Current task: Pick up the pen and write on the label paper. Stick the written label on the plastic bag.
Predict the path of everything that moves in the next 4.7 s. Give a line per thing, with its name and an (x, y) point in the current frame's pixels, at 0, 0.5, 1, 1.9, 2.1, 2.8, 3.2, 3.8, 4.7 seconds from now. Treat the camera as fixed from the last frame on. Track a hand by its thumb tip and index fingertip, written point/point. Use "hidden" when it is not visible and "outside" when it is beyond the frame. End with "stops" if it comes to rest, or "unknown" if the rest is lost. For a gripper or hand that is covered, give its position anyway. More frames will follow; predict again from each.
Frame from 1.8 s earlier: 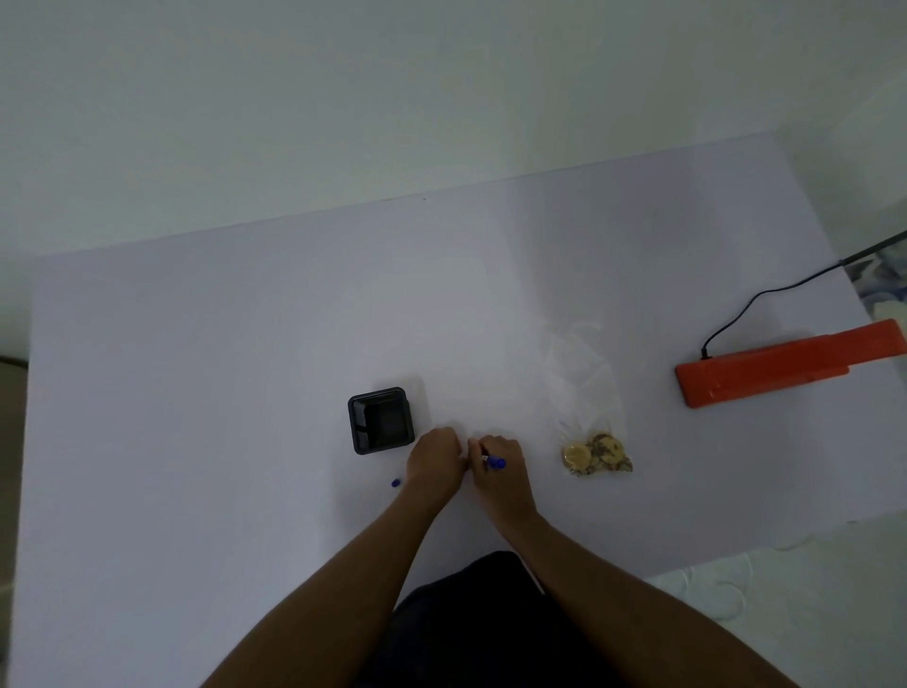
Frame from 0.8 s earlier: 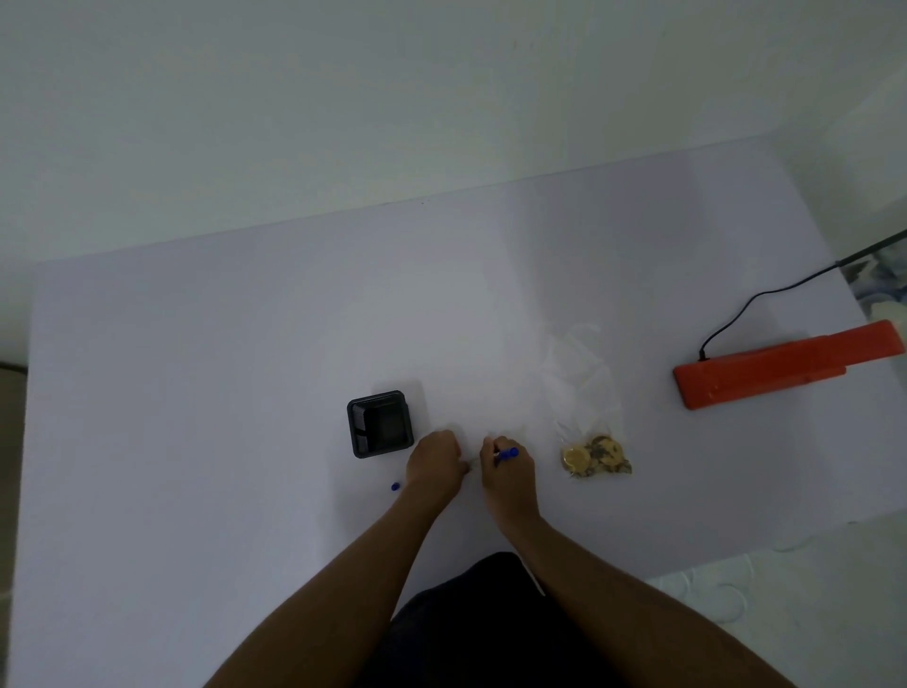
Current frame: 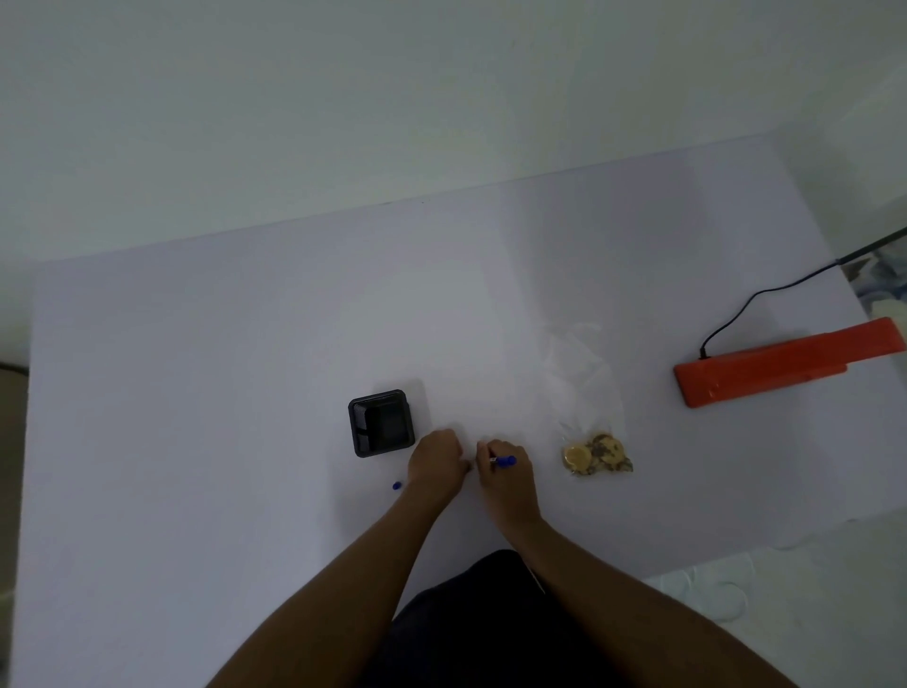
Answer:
blue marker pen: (499, 461) (495, 466) (500, 463) (434, 428) (417, 421) (374, 392) (362, 423) (366, 303) (366, 291)
small blue pen cap: (397, 485) (397, 485) (386, 475) (354, 445) (340, 440) (317, 393) (334, 341) (351, 286) (352, 274)
black mesh pen holder: (381, 423) (381, 423) (381, 423) (381, 423) (381, 423) (381, 423) (381, 423) (386, 308) (381, 303)
small white label: hidden hidden (473, 470) (473, 470) (473, 470) (473, 470) (473, 470) (473, 470) (500, 464)
left hand: (469, 459)/(457, 458) (464, 454)/(455, 458) (427, 480)/(414, 467) (325, 446)/(351, 443) (312, 438)/(338, 435) (297, 377)/(311, 407) (348, 406)/(346, 417) (369, 323)/(361, 291) (497, 458)/(481, 465)
right hand: (486, 448)/(487, 473) (477, 445)/(473, 466) (479, 444)/(481, 471) (410, 391)/(377, 430) (391, 386)/(361, 424) (381, 375)/(373, 391) (412, 420)/(409, 437) (419, 316)/(407, 323) (527, 473)/(509, 452)

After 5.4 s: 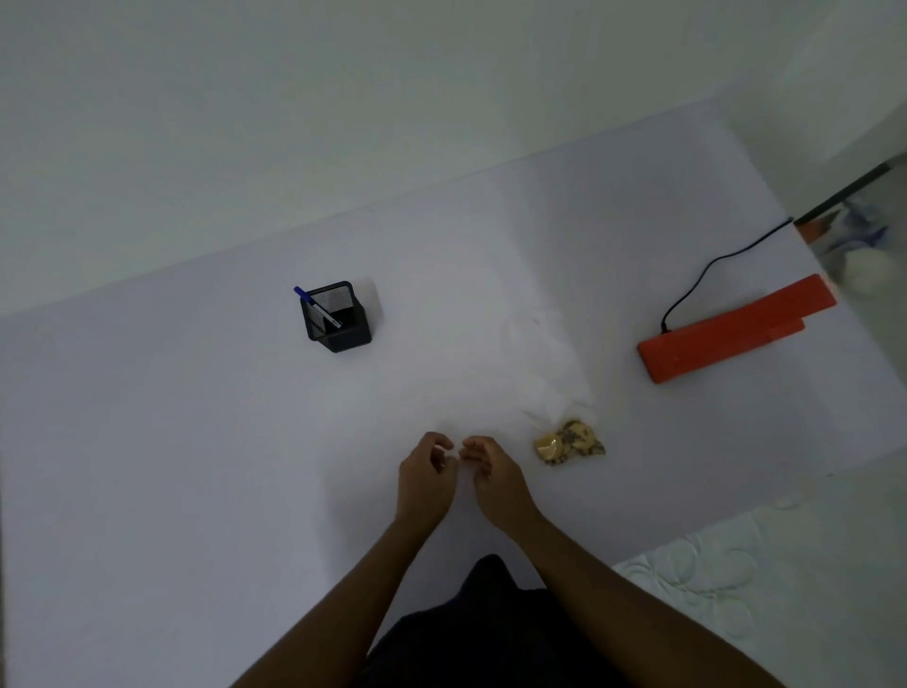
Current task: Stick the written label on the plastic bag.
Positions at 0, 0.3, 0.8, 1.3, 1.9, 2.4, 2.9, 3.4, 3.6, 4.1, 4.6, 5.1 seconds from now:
small white label: (453, 454) (453, 451) (524, 425) (554, 387) (550, 392) (554, 390) (555, 391) (553, 393) (554, 392) (555, 393) (560, 396) (505, 300)
clear plastic bag of snacks: (560, 411) (560, 411) (560, 411) (560, 411) (560, 411) (557, 407) (557, 408) (557, 408) (556, 407) (558, 407) (568, 410) (511, 314)
left hand: (449, 459)/(453, 453) (440, 446)/(454, 446) (521, 424)/(520, 424) (550, 388)/(546, 397) (531, 387)/(535, 403) (548, 387)/(529, 396) (542, 391)/(518, 394) (538, 395)/(518, 397) (532, 398)/(518, 398) (532, 393)/(517, 398) (542, 422)/(520, 428) (491, 341)/(473, 338)
right hand: (481, 473)/(463, 448) (456, 468)/(455, 447) (529, 420)/(527, 420) (555, 388)/(559, 391) (550, 389)/(559, 393) (550, 390)/(577, 390) (561, 389)/(581, 388) (556, 392)/(576, 386) (569, 387)/(578, 386) (562, 384)/(577, 385) (603, 417)/(601, 425) (540, 327)/(537, 329)

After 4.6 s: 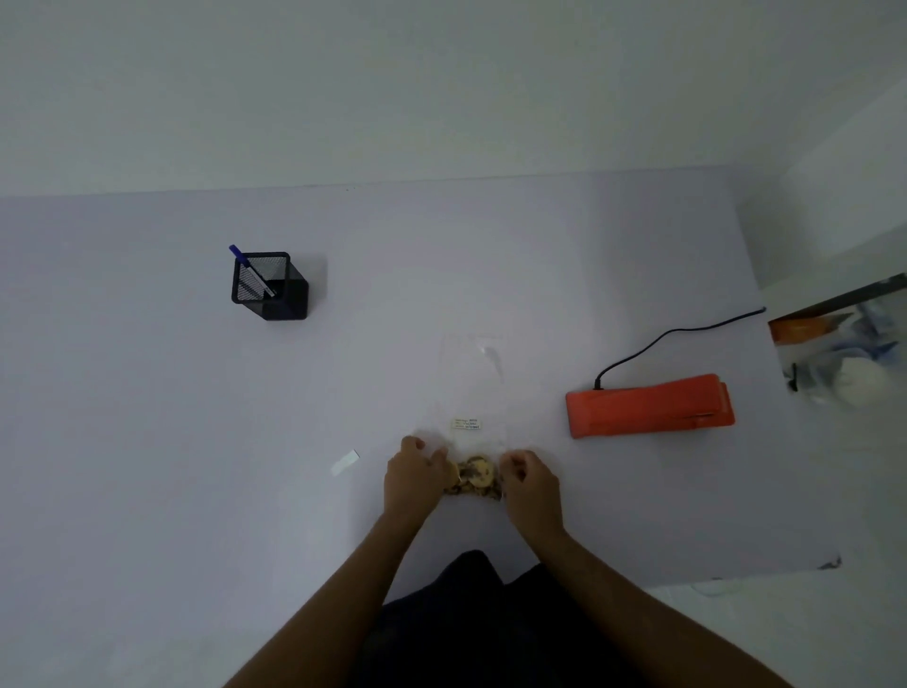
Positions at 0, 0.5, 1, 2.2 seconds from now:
small white label: (466, 424) (443, 313) (440, 286) (487, 289)
clear plastic bag of snacks: (472, 440) (445, 327) (443, 299) (485, 308)
orange heat sealer: (649, 407) (649, 407) (649, 407) (667, 383)
left hand: (442, 445)/(424, 444) (417, 350)/(404, 342) (427, 321)/(408, 317) (643, 390)/(605, 390)
right hand: (505, 457)/(503, 463) (474, 350)/(472, 351) (478, 315)/(485, 318) (696, 439)/(704, 406)

